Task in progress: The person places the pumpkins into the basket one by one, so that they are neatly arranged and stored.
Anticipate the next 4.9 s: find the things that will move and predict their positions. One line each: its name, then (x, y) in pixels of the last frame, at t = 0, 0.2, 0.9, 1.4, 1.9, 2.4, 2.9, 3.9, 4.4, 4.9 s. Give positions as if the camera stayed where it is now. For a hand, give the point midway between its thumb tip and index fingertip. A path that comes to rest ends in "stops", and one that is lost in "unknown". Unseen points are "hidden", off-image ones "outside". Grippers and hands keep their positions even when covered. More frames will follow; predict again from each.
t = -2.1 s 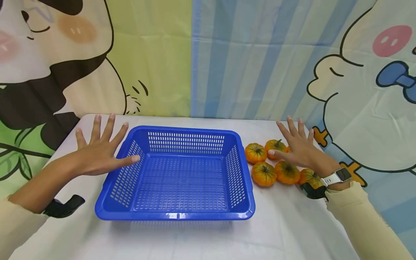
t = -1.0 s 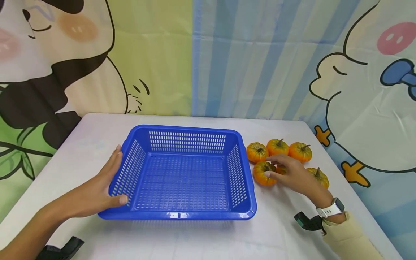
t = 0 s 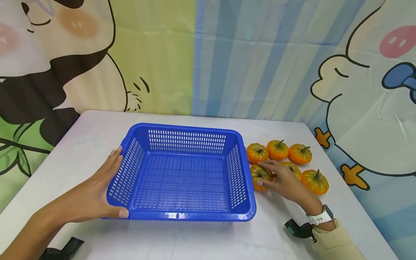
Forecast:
small orange pumpkin: (261, 178) (260, 178) (261, 178) (262, 164) (259, 157) (232, 151) (204, 148) (168, 150) (153, 163) (147, 180)
right hand: (257, 174) (256, 174) (257, 171) (264, 158) (261, 150) (232, 144) (204, 139) (164, 142) (147, 155) (138, 174)

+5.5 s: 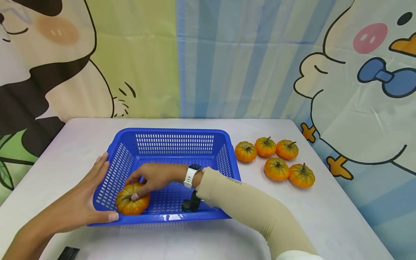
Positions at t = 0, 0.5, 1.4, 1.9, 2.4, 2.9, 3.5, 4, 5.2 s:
right hand: (125, 193) (128, 193) (128, 183) (129, 165) (151, 152) (183, 147) (206, 148) (231, 146) (244, 143)

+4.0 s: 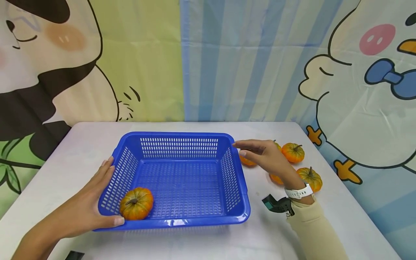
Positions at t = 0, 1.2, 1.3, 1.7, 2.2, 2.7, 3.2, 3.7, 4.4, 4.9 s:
small orange pumpkin: (248, 157) (248, 157) (249, 155) (250, 161) (250, 164) (249, 163) (247, 153) (248, 144) (240, 140) (230, 134)
right hand: (236, 149) (249, 146) (247, 148) (246, 153) (244, 155) (244, 154) (245, 145) (248, 135) (238, 132) (228, 126)

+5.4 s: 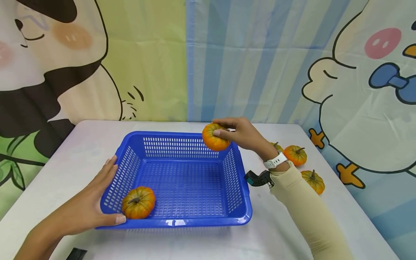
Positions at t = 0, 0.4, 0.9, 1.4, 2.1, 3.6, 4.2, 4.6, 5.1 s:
small orange pumpkin: (216, 136) (205, 143) (190, 149) (180, 164) (174, 177) (170, 204) stops
right hand: (213, 128) (199, 134) (182, 143) (171, 160) (165, 174) (169, 196) (169, 188) (168, 181) (176, 167)

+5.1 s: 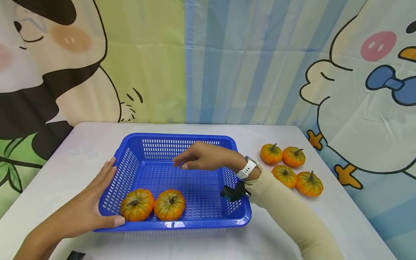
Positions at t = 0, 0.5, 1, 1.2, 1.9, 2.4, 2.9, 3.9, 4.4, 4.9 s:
right hand: (175, 168) (186, 166) (197, 166) (203, 165) (225, 161) (245, 161) (261, 163) (290, 166) (289, 168) (280, 170)

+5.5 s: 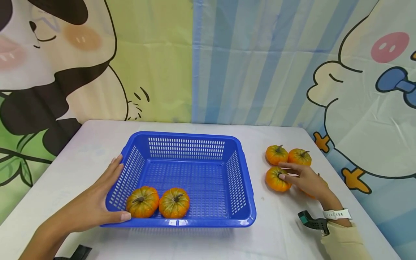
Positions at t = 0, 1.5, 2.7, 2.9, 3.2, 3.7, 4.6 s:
small orange pumpkin: (278, 179) (272, 176) (267, 166) (265, 165) (262, 163) (254, 160) (235, 160)
right hand: (279, 171) (273, 170) (267, 157) (265, 155) (262, 154) (255, 151) (233, 151)

